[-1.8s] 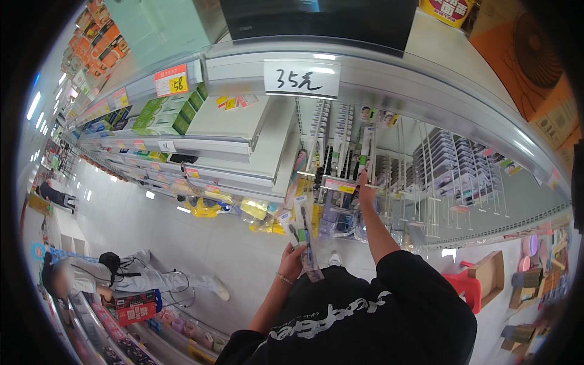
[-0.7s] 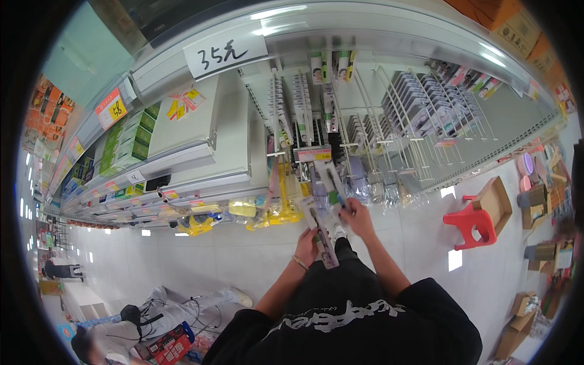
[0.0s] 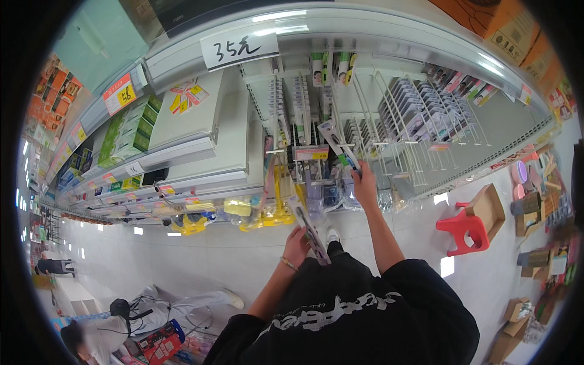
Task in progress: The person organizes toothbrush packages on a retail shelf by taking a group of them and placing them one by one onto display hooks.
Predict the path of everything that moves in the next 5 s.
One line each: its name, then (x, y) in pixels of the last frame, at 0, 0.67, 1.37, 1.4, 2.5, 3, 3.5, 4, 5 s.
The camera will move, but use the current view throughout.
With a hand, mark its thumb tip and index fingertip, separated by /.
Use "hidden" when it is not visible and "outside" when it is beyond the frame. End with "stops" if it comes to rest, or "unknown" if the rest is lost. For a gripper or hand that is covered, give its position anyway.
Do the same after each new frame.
blue toothbrush package: (340, 150) (334, 125) (327, 108) (327, 108) (327, 108) hidden hidden hidden hidden
dark toothbrush package: (308, 231) (316, 222) (310, 224) (311, 223) (347, 135) (328, 126) (328, 119) stops
left hand: (304, 228)/(307, 226) (305, 220)/(307, 217) (302, 226)/(305, 225) (303, 226)/(306, 224) (277, 272)/(278, 272) (300, 265)/(299, 265) (304, 273)/(303, 272) (302, 266)/(304, 269) (370, 90)/(370, 86)
right hand: (354, 172)/(358, 164) (341, 161)/(344, 152) (325, 186)/(327, 181) (324, 197)/(325, 192) (351, 153)/(355, 145) (335, 145)/(339, 136) (338, 172)/(340, 165) (366, 221)/(364, 221) (397, 136)/(408, 114)

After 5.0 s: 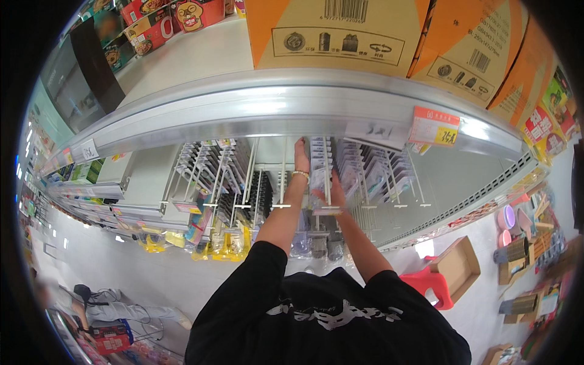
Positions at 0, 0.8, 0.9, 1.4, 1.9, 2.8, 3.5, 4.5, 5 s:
bunch of lavender toothbrush packages: (320, 167) (318, 180) (318, 183) (318, 183) (317, 197) (312, 202) (309, 214) (276, 256) (253, 289)
left hand: (298, 141)/(303, 136) (300, 142)/(309, 143) (300, 143)/(308, 144) (300, 155)/(307, 156) (298, 180)/(308, 184) (300, 200)/(313, 202) unknown
right hand: (312, 193)/(333, 168) (311, 191)/(326, 171) (309, 194)/(324, 176) (310, 196)/(326, 176) (306, 218)/(327, 189) (298, 240)/(308, 222) (295, 254)/(323, 226) (276, 274)/(292, 254) (271, 285)/(275, 278)

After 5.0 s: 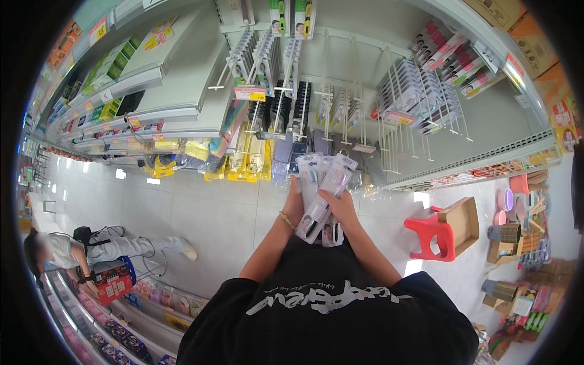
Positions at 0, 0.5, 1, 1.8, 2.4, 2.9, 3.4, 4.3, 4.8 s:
bunch of lavender toothbrush packages: (317, 190) (308, 191) (306, 188) (297, 189) (290, 183) (286, 179) (285, 181) (266, 193) (291, 185)
lavender toothbrush package: (327, 197) (316, 207) (309, 206) (300, 207) (296, 209) (301, 206) (307, 202) (351, 130) (361, 101)
left hand: (296, 176)/(320, 177) (299, 193)/(312, 192) (300, 193)/(315, 191) (291, 192)/(307, 183) (286, 193)/(301, 182) (281, 192)/(300, 183) (274, 190)/(296, 177) (243, 192)/(265, 175) (268, 183)/(289, 171)
right hand: (322, 193)/(324, 186) (317, 197)/(319, 191) (309, 199)/(313, 187) (305, 202)/(310, 181) (297, 206)/(311, 175) (301, 202)/(303, 183) (313, 195)/(312, 179) (353, 140)/(357, 134) (359, 111)/(363, 108)

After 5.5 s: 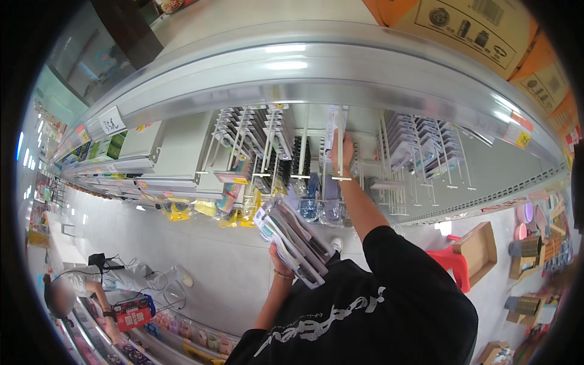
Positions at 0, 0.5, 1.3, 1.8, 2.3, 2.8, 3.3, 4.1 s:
bunch of lavender toothbrush packages: (294, 241) (290, 244) (296, 258) (286, 264) (287, 247) (283, 231) (287, 238) (296, 249)
lavender toothbrush package: (335, 130) (337, 123) (333, 115) (333, 115) (333, 115) hidden hidden hidden
lavender toothbrush package: hidden hidden (294, 255) (320, 212) (336, 179) (333, 142) (335, 121) (329, 123)
left hand: (267, 244)/(288, 230) (265, 245)/(281, 232) (281, 252)/(299, 242) (268, 259)/(285, 251) (267, 244)/(283, 234) (261, 229)/(274, 218) unknown
right hand: (337, 133)/(338, 137) (339, 126)/(349, 124) (315, 248)/(316, 247) (343, 204)/(348, 196) (353, 179)/(358, 172) (338, 152)/(344, 143) (343, 143)/(354, 135) (311, 253)/(313, 246)

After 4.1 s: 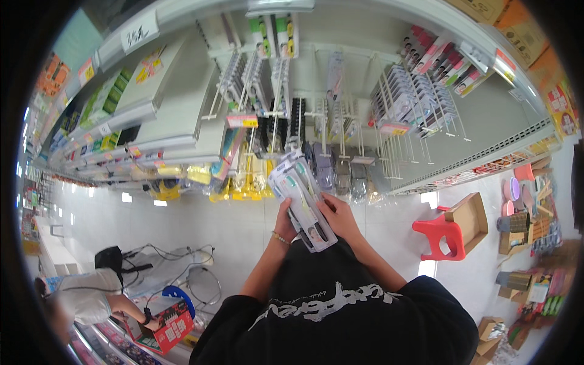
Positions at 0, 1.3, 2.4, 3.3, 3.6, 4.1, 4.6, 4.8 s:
bunch of lavender toothbrush packages: (303, 203) (294, 223) (289, 197) (302, 205) (302, 216) (298, 216) (297, 205) (298, 200)
lavender toothbrush package: hidden (345, 122) (340, 81) (335, 73) (335, 73) (335, 73) hidden hidden
lavender toothbrush package: hidden hidden hidden hidden (317, 188) (341, 126) (343, 118) (347, 114)
left hand: (287, 198)/(303, 193) (274, 216)/(290, 208) (269, 192)/(283, 183) (293, 199)/(304, 194) (290, 207)/(304, 204) (283, 209)/(297, 203) (283, 197)/(296, 192) (282, 193)/(295, 188)
right hand: (321, 204)/(321, 197) (360, 139)/(363, 132) (340, 108)/(346, 100) (319, 199)/(318, 195) (330, 196)/(329, 197) (356, 128)/(354, 128) (357, 127)/(355, 127) (360, 121)/(357, 122)

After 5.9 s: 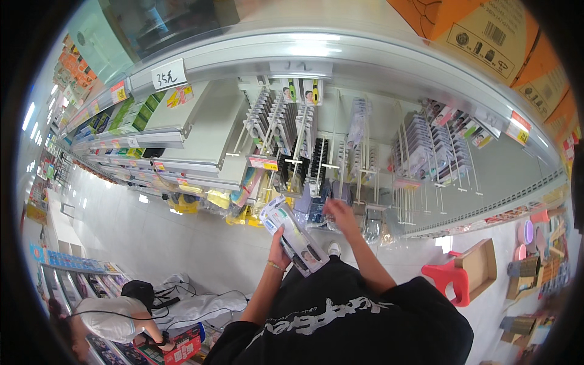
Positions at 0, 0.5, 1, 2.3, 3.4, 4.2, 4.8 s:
bunch of lavender toothbrush packages: (294, 236) (309, 250) (292, 262) (303, 250) (302, 255) (293, 264) (295, 261)
lavender toothbrush package: hidden (311, 251) (351, 190) (360, 141) (358, 127) (358, 127) hidden
lavender toothbrush package: hidden hidden hidden hidden (318, 236) (364, 172) (362, 162)
left hand: (280, 228)/(292, 224) (306, 241)/(308, 237) (284, 254)/(298, 251) (293, 240)/(307, 237) (300, 245)/(305, 242) (286, 251)/(297, 251) (287, 251)/(299, 251)
right hand: (332, 205)/(328, 204) (324, 255)/(331, 254) (360, 196)/(369, 192) (357, 165)/(364, 163) (324, 249)/(325, 246) (376, 179)/(376, 177) (369, 169)/(366, 169)

